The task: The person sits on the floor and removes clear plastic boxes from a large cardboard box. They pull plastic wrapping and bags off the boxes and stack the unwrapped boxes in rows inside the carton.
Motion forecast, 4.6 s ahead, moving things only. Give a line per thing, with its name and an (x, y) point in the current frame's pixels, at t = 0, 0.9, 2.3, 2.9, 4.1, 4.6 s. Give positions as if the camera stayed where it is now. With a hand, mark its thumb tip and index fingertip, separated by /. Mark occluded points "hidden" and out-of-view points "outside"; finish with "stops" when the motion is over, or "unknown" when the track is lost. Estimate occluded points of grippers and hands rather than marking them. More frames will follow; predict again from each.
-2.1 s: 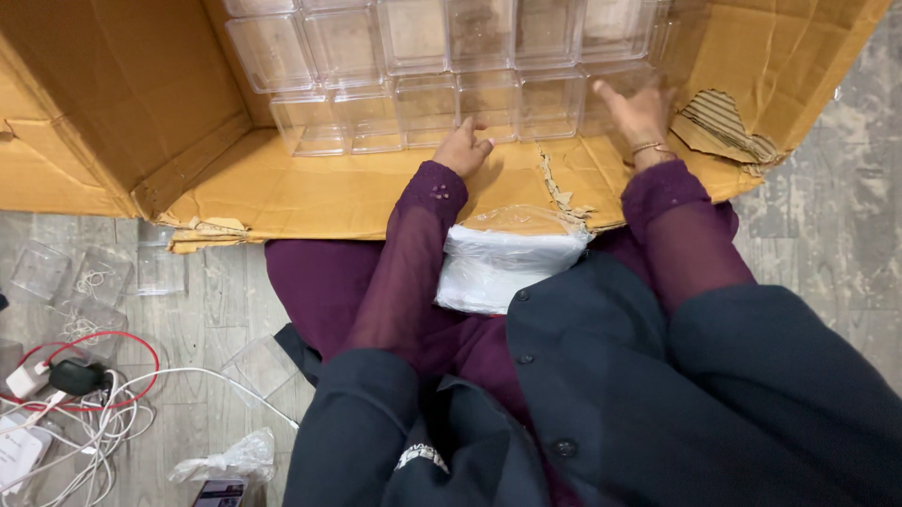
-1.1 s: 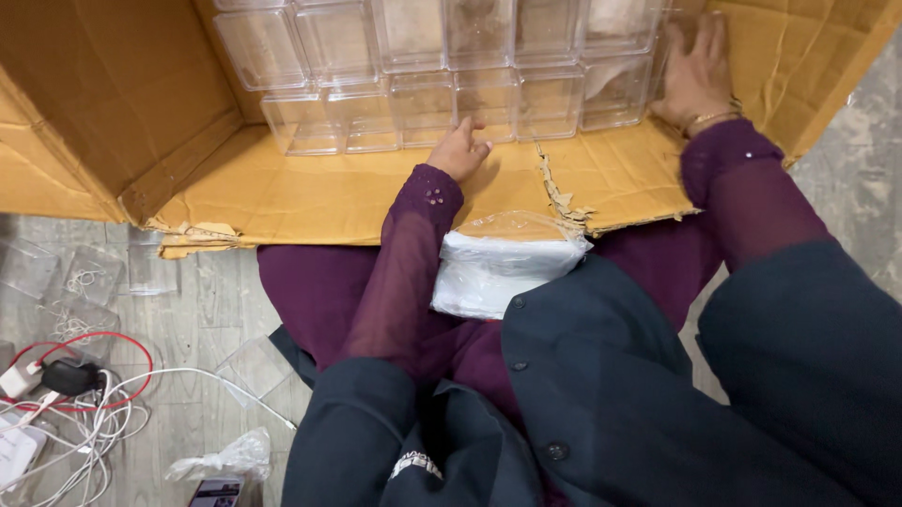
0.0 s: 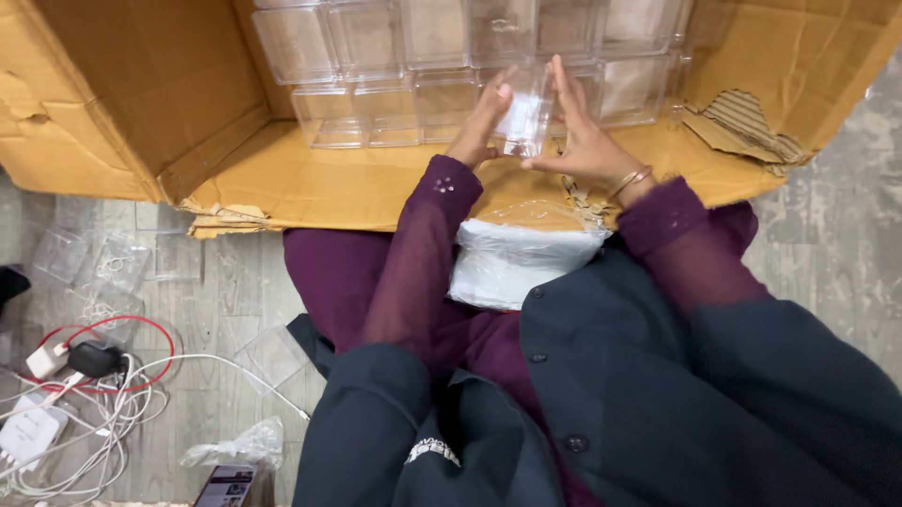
clear plastic box: (524, 113) (529, 121) (636, 93) (638, 103) (649, 82) (649, 82)
left hand: (503, 86)/(512, 66) (513, 103)/(520, 88) (498, 86)/(494, 63) (387, 58)/(365, 20) outside (416, 138)/(399, 121)
right hand: (525, 170)/(557, 56) (524, 169)/(556, 72) (587, 110)/(695, 66) (594, 108)/(693, 67) outside (578, 138)/(583, 111)

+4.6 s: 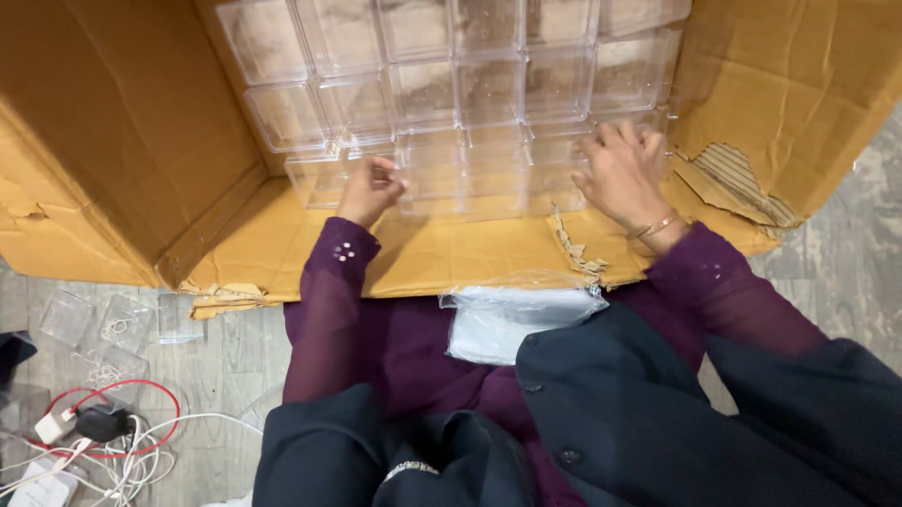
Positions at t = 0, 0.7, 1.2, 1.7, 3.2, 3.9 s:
clear plastic box: hidden (415, 20) (420, 25) (421, 20) (440, 195) (444, 202)
clear plastic box: hidden (487, 15) (487, 15) (490, 9) (510, 194) (510, 199)
clear plastic box: hidden (561, 9) (561, 9) (561, 5) (586, 196) (586, 196)
clear plastic box: hidden (634, 0) (638, 7) (639, 1) (666, 176) (666, 176)
left hand: (410, 182)/(392, 165) (346, 58)/(330, 24) (427, 35)/outside (430, 33)/outside (440, 209)/(423, 179) (439, 206)/(414, 175)
right hand: (571, 179)/(575, 153) (639, 7)/outside (640, 18)/outside (683, 11)/outside (580, 196)/(590, 139) (520, 215)/(516, 158)

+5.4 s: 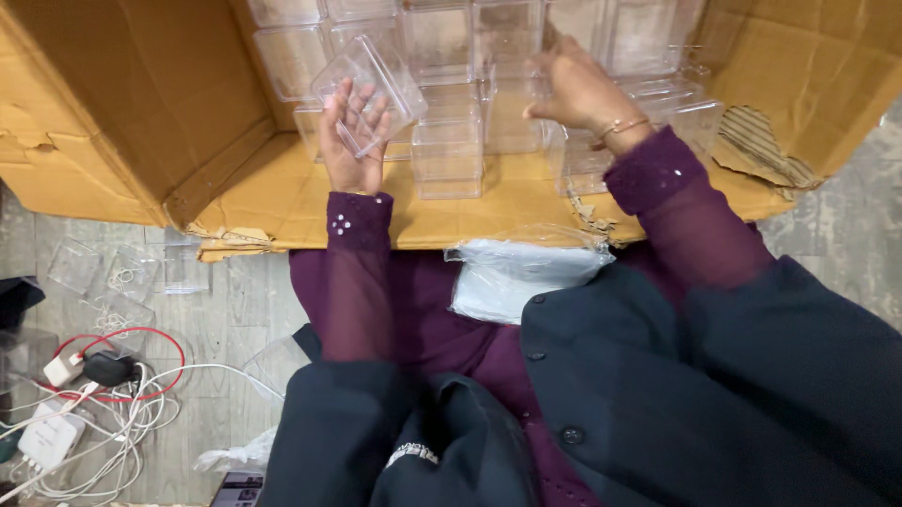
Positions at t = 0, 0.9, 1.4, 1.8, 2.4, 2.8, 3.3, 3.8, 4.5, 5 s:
clear plastic box: (369, 96) (471, 148) (476, 159) (484, 162) (519, 154) (527, 140) stops
clear plastic box: (438, 45) (438, 45) (438, 45) (438, 45) (438, 45) (438, 45) (437, 46) (439, 46) (439, 41) (454, 182)
clear plastic box: (507, 38) (507, 38) (507, 38) (507, 38) (507, 38) (507, 38) (507, 38) (506, 38) (511, 30) (532, 175)
clear plastic box: (575, 28) (575, 28) (575, 28) (575, 28) (575, 28) (575, 28) (575, 28) (578, 34) (590, 25) (614, 171)
clear plastic box: (648, 35) (648, 35) (648, 35) (648, 35) (648, 35) (647, 37) (645, 39) (648, 37) (668, 31) (688, 164)
left hand: (328, 99)/(349, 73) (435, 125)/(461, 104) (449, 133)/(477, 117) (459, 136)/(485, 118) (416, 144)/(418, 142) (402, 99)/(400, 99) (416, 53)/(397, 47) (434, 53)/(401, 28) (423, 55)/(394, 28) (435, 202)/(413, 155)
right hand: (528, 118)/(530, 60) (494, 207)/(520, 70) (498, 223)/(506, 99) (498, 225)/(512, 101) (512, 202)/(496, 100) (609, 79)/(635, 27) (684, 48)/(716, 10) (667, 43)/outside (675, 49)/outside (690, 189)/(682, 112)

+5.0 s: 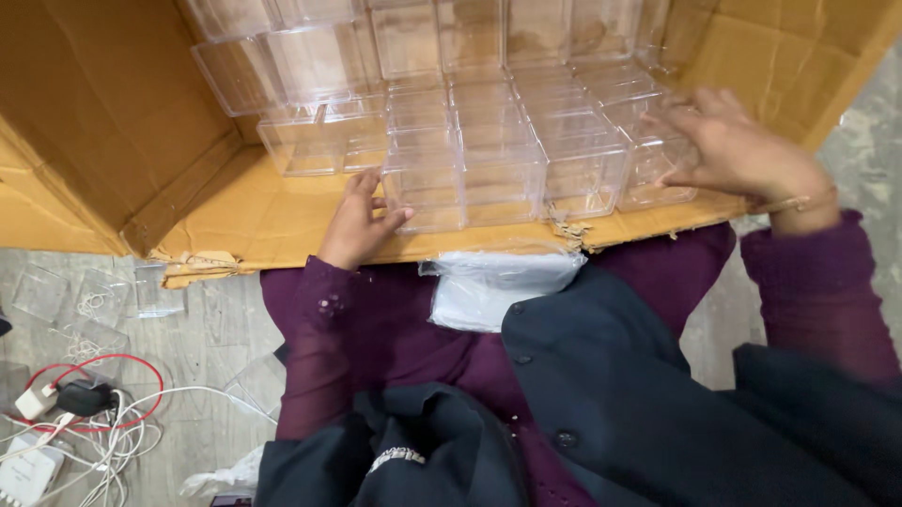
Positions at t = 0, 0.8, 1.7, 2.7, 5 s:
clear plastic box: (237, 75) (250, 80) (248, 81) (295, 115) hidden
clear plastic box: (313, 62) (314, 66) (305, 162) (306, 164) hidden
left hand: (411, 210)/(386, 163) (244, 59)/(174, 47) (302, 170)/(279, 126) (282, 109)/(249, 74) (180, 23)/outside
right hand: (664, 186)/(654, 110) outside (387, 153)/(369, 98) (375, 157)/(356, 111) outside

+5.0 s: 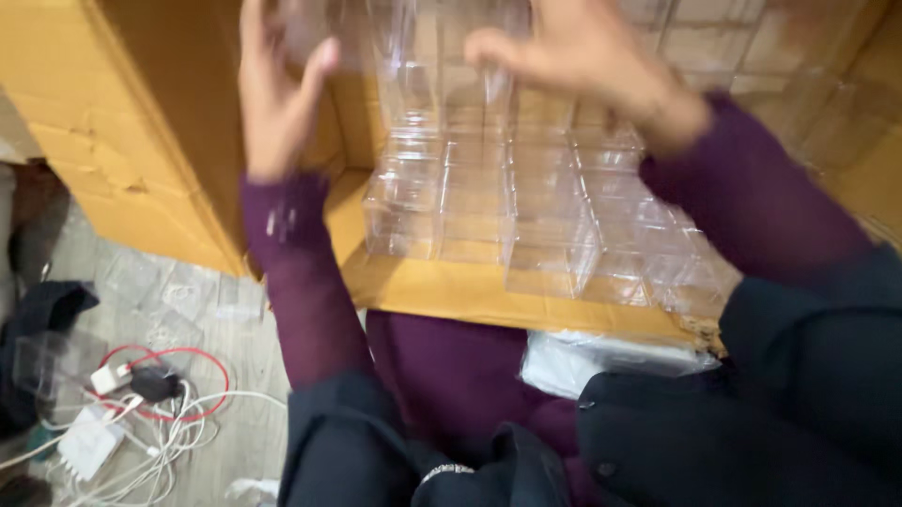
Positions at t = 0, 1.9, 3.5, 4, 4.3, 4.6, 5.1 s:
clear plastic box: hidden hidden (529, 5) (602, 26) (595, 3) (328, 173) (281, 238)
clear plastic box: hidden hidden (607, 17) (689, 30) (704, 8) (441, 160) (377, 235)
clear plastic box: hidden hidden (691, 20) (779, 34) (827, 18) (576, 165) (473, 236)
left hand: (330, 53)/outside outside outside (640, 23)/outside outside (351, 170)/(343, 96) (305, 242)/(316, 181)
right hand: (474, 53)/outside (898, 60)/outside (747, 34)/(755, 5) (740, 39)/outside unknown

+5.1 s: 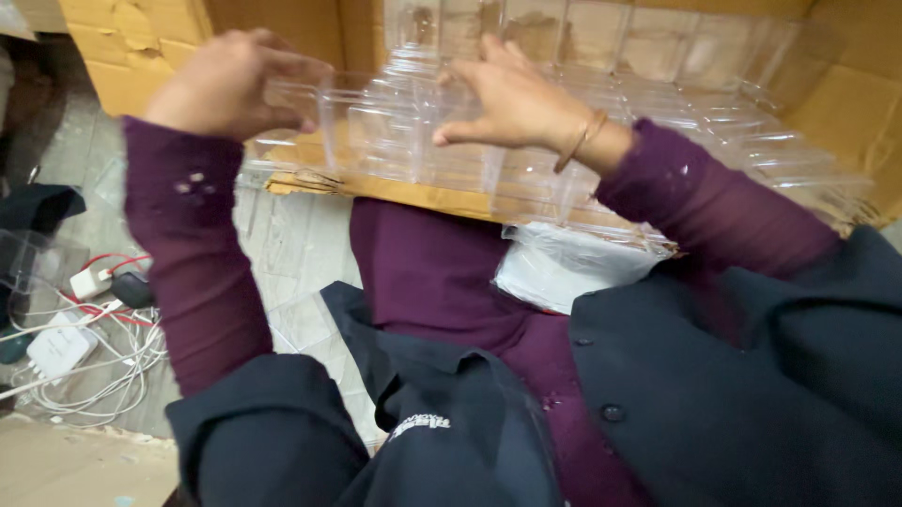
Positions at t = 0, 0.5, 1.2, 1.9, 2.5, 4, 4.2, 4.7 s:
clear plastic box: (286, 124) (295, 150) (725, 289) (732, 302) (733, 295) (805, 356) stops
clear plastic box: (375, 130) (379, 159) stops
clear plastic box: (462, 141) (457, 171) stops
bundle of plastic bags: (571, 268) (571, 268) (571, 268) (536, 238) (545, 244) (535, 287) stops
single thin clear plastic bag: hidden hidden hidden hidden hidden (586, 235) (618, 246) (657, 229)
left hand: (308, 133)/(323, 75) (316, 153)/(319, 80) (676, 260)/(713, 187) (504, 232)/(500, 206) (501, 231)/(501, 195) (588, 242)/(593, 190) (638, 240)/(649, 205) (697, 217)/(692, 207)
right hand: (441, 149)/(445, 85) (516, 98)/(515, 61) (670, 282)/(712, 197) (735, 296)/(726, 287) (738, 279)/(735, 266) (616, 232)/(632, 235) (670, 225)/(682, 224) (701, 242)/(712, 233)

